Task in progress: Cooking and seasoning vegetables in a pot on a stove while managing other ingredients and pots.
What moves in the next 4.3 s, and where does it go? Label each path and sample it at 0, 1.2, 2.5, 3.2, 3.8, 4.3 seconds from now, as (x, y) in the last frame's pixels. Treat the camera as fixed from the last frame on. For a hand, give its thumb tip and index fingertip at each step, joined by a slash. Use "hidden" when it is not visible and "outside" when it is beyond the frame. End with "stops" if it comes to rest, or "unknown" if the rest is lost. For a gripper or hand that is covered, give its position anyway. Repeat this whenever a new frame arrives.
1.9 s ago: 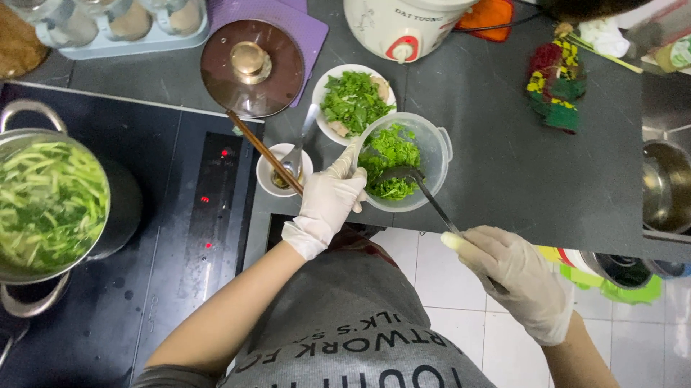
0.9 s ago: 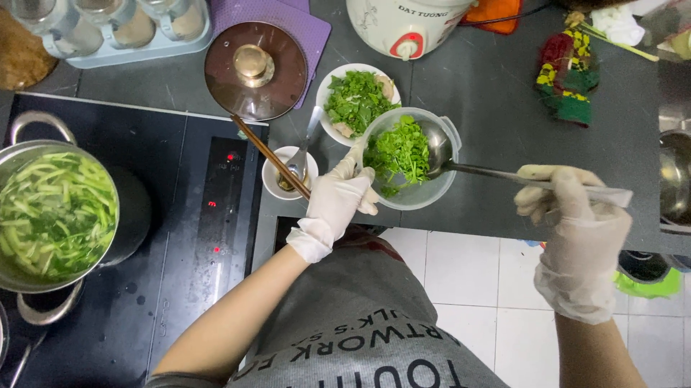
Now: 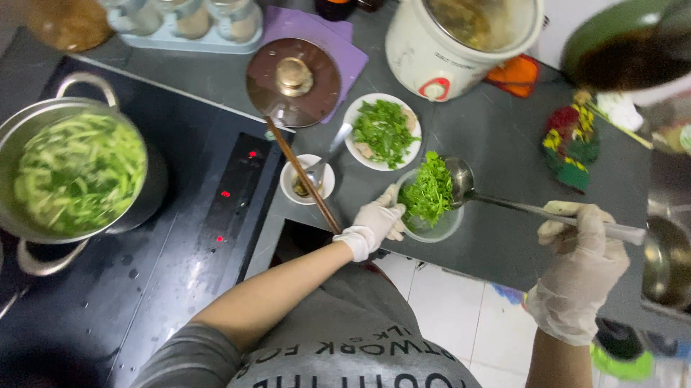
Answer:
metal ladle: (502, 203) (77, 166) (35, 146) (88, 150) (39, 193) (71, 200)
clear plastic container of chopped herbs: (430, 207) hidden (354, 235) stops
left hand: (404, 207)/(390, 187) (179, 329)/(194, 307) (46, 295)/(51, 289) (46, 248)/(49, 241) (51, 248)/(52, 241) (55, 245)/(54, 238)
right hand: (587, 207)/(555, 209) (92, 136)/(97, 152) (90, 159)/(76, 160) (96, 129)/(107, 145) (95, 200)/(82, 196) (131, 210)/(120, 206)

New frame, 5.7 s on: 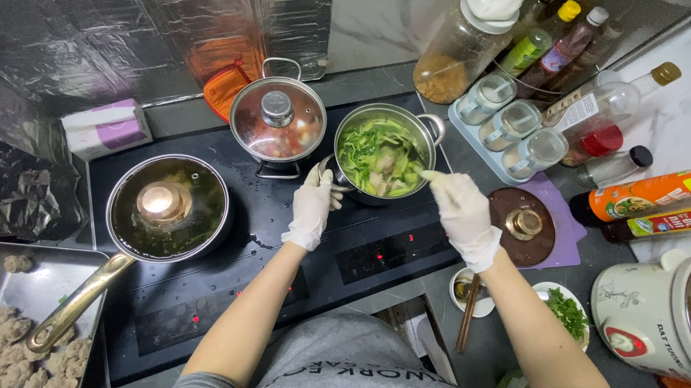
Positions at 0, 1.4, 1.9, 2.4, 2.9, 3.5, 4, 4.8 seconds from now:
metal ladle: (416, 172) (386, 178) (388, 149) (440, 155) (457, 211) (416, 169) (429, 171) (325, 210)
large glass pot lid with copper knob: (521, 226) (521, 226) (521, 226) (521, 226) (521, 226) (518, 229) (540, 220) (387, 153)
left hand: (330, 173)/(325, 166) (329, 172)/(323, 166) (330, 173)/(324, 166) (326, 173)/(321, 171) (438, 220)/(443, 224) (374, 188)/(393, 180) (384, 192)/(410, 185) (313, 234)/(337, 233)
right hand: (433, 179)/(428, 178) (402, 203)/(399, 199) (391, 184)/(388, 178) (430, 196)/(431, 190) (436, 239)/(438, 234) (512, 226)/(533, 211) (531, 216)/(555, 198) (376, 152)/(386, 124)

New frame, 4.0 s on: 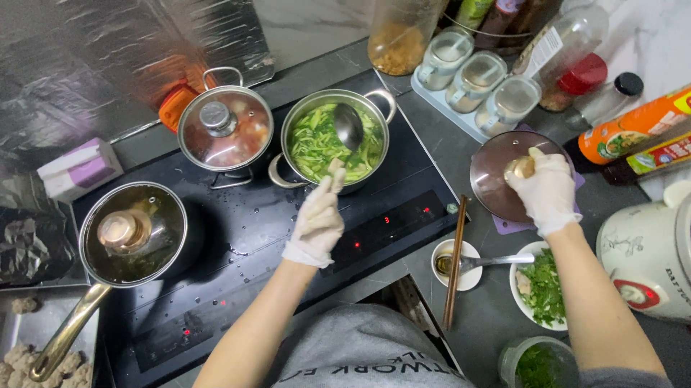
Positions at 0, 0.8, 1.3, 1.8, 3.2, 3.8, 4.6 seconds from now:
metal ladle: (343, 149) (233, 210) (261, 186) (461, 184) hidden outside outside
large glass pot lid with copper knob: (518, 175) (334, 137) stops
left hand: (323, 178)/(342, 166) (249, 232)/(278, 228) (288, 203)/(313, 195) (444, 206)/(466, 210) (302, 278)/(319, 270) (107, 356)/(125, 333) (192, 304)/(214, 289)
right hand: (507, 173)/(531, 148) (321, 138)/(327, 108) (327, 189)/(345, 215) (432, 245)/(423, 254) unknown

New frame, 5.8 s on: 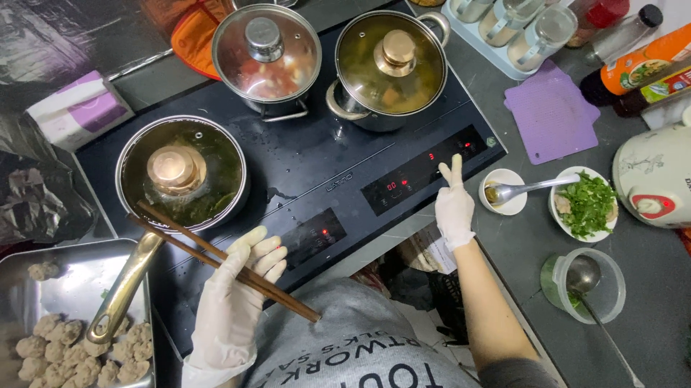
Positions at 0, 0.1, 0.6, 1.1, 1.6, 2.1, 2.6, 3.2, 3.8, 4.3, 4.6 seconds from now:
small glass saucepan lid with copper knob: (179, 174) (179, 174) (179, 174) (185, 173) (103, 150) (81, 153) (58, 171) (63, 196) (49, 205) stops
pair of wooden chopsticks: (227, 262) (224, 263) (256, 237) (326, 178) (277, 176) (217, 179) (217, 140) (199, 201) (218, 213) (194, 177) (211, 132)
left hand: (242, 248)/(264, 231) (239, 247)/(263, 231) (231, 217)/(274, 207) (209, 159)/(172, 155) (60, 139)/(86, 158) (24, 145)/(54, 165) outside/(39, 182) (10, 193)/(52, 204) outside/(35, 206) outside/(40, 211) outside/(38, 213)
right hand: (448, 192)/(460, 155) (443, 190)/(458, 153) (282, 236)/(266, 227) (343, 174)/(331, 156) (269, 165)/(270, 151) (202, 170)/(208, 166) (205, 135)/(205, 127) (189, 215)/(180, 207) (208, 214)/(201, 214) (178, 181)/(179, 174) (188, 112)/(208, 127)

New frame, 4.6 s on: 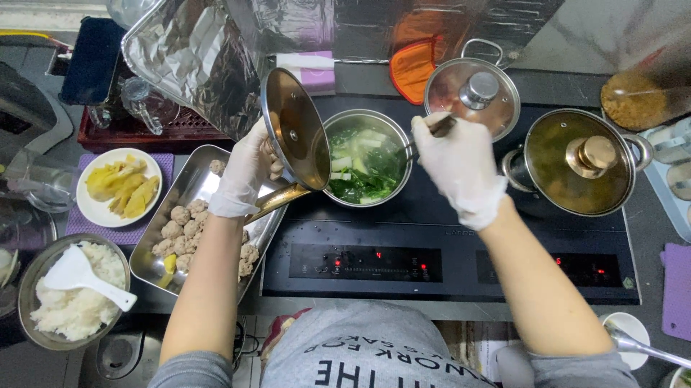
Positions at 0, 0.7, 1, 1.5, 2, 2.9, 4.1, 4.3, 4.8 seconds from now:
small glass saucepan lid with copper knob: (295, 129) (293, 123) (292, 121) (279, 123) (290, 123) (283, 132) (296, 129) stops
pair of wooden chopsticks: (423, 139) (431, 152) (395, 179) (413, 166) (403, 177) (448, 157) (432, 161) (399, 194) (414, 171)
left hand: (277, 109)/(282, 132) (274, 107)/(281, 128) (271, 105)/(279, 128) (258, 103)/(271, 130) (267, 107)/(277, 133) (263, 111)/(274, 135) (275, 114)/(281, 136) stops
right hand: (418, 117)/(422, 134) (425, 129)/(422, 138) (390, 163)/(387, 166) (412, 148)/(406, 155) (401, 168)/(403, 170) (446, 134)/(438, 141) (415, 149)/(418, 152) (389, 184)/(390, 182) (401, 162)/(402, 159)

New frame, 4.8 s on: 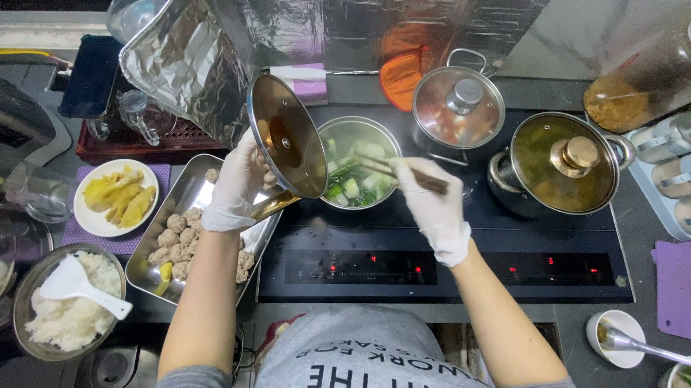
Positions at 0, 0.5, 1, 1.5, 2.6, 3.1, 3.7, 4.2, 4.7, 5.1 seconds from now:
small glass saucepan lid with copper knob: (287, 137) (297, 136) (305, 135) (301, 137) (282, 131) (283, 132) (316, 141) (316, 142) (304, 145) (301, 151)
pair of wooden chopsticks: (402, 172) (391, 188) (406, 174) (413, 185) (386, 173) (374, 195) (397, 184) (389, 210) (397, 183) (392, 200)
left hand: (267, 122)/(274, 146) (276, 121)/(281, 144) (284, 113)/(288, 137) (280, 119)/(283, 138) (259, 115)/(270, 138) (260, 117)/(270, 144) (300, 118)/(310, 141) (299, 125)/(308, 148) (285, 131)/(296, 144) (280, 138)/(289, 157)
right hand: (389, 164)/(390, 162) (387, 174)/(387, 179) (407, 157)/(404, 164) (412, 168)/(405, 173) (372, 168)/(369, 160) (359, 185)/(359, 180) (389, 172)/(390, 179) (373, 207)/(374, 206) (389, 174)/(385, 174) (384, 188)/(385, 189)

